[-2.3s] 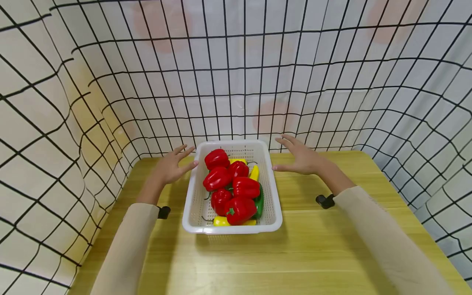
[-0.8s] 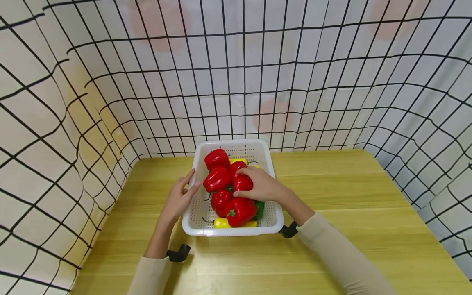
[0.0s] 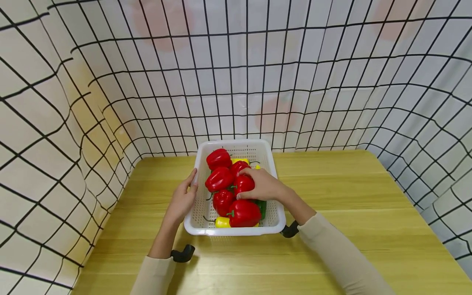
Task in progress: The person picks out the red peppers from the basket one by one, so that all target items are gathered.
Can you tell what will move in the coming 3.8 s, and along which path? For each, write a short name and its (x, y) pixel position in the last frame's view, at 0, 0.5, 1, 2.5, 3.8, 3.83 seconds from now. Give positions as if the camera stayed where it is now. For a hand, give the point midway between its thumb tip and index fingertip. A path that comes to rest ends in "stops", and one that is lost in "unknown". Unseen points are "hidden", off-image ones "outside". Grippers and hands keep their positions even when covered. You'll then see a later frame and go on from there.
red bell pepper: (244, 185) (245, 184) (260, 170) (297, 163) stops
right hand: (241, 187) (243, 183) (259, 168) (303, 158) stops

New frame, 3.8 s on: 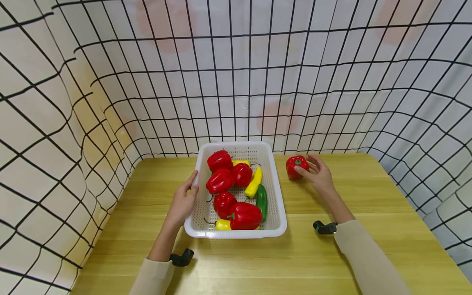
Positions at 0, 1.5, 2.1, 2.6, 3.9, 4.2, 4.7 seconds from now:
red bell pepper: (246, 216) (246, 216) (246, 216) (244, 217) (242, 198) (249, 193) (266, 183)
right hand: (305, 160) (260, 176) (238, 195) (236, 209) (242, 194) (251, 189) (270, 179)

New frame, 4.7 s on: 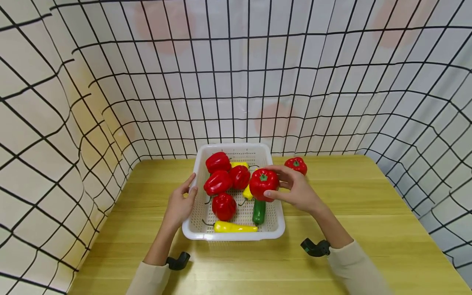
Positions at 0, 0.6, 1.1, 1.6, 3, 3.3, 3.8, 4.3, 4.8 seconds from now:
red bell pepper: (264, 184) (295, 176) (313, 173) (322, 169) (317, 169) stops
right hand: (269, 180) (299, 172) (315, 169) (327, 163) (323, 163) (324, 160) (320, 155) (300, 148) (267, 150)

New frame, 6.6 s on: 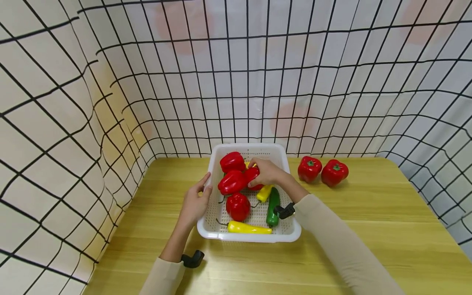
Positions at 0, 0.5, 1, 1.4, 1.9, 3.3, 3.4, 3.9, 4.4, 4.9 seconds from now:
red bell pepper: (254, 178) (255, 176) (259, 173) (263, 172) (268, 171) (316, 175) (319, 176) (317, 186) (316, 190) (313, 190)
right hand: (252, 177) (254, 174) (258, 172) (261, 170) (267, 167) (315, 171) (318, 174) (318, 183) stops

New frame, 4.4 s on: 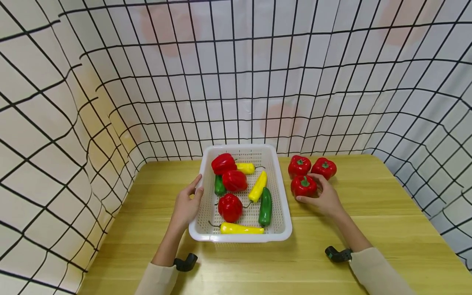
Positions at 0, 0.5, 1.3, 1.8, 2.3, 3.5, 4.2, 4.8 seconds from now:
right hand: (306, 185) (307, 183) (291, 161) (264, 159) (244, 162) (226, 199) (232, 206) (233, 201)

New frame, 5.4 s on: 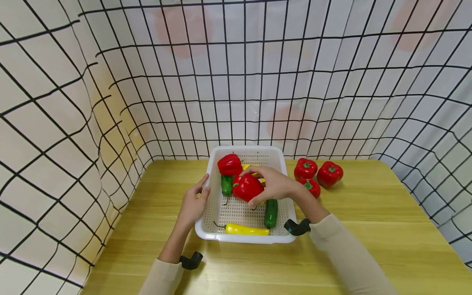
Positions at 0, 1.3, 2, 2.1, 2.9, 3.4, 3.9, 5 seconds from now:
red bell pepper: (249, 188) (306, 179) (339, 184) (340, 185) (338, 191) (333, 193) (333, 193) (330, 199)
right hand: (248, 190) (305, 177) (336, 181) (338, 181) (339, 187) (334, 189) (335, 189) (306, 162)

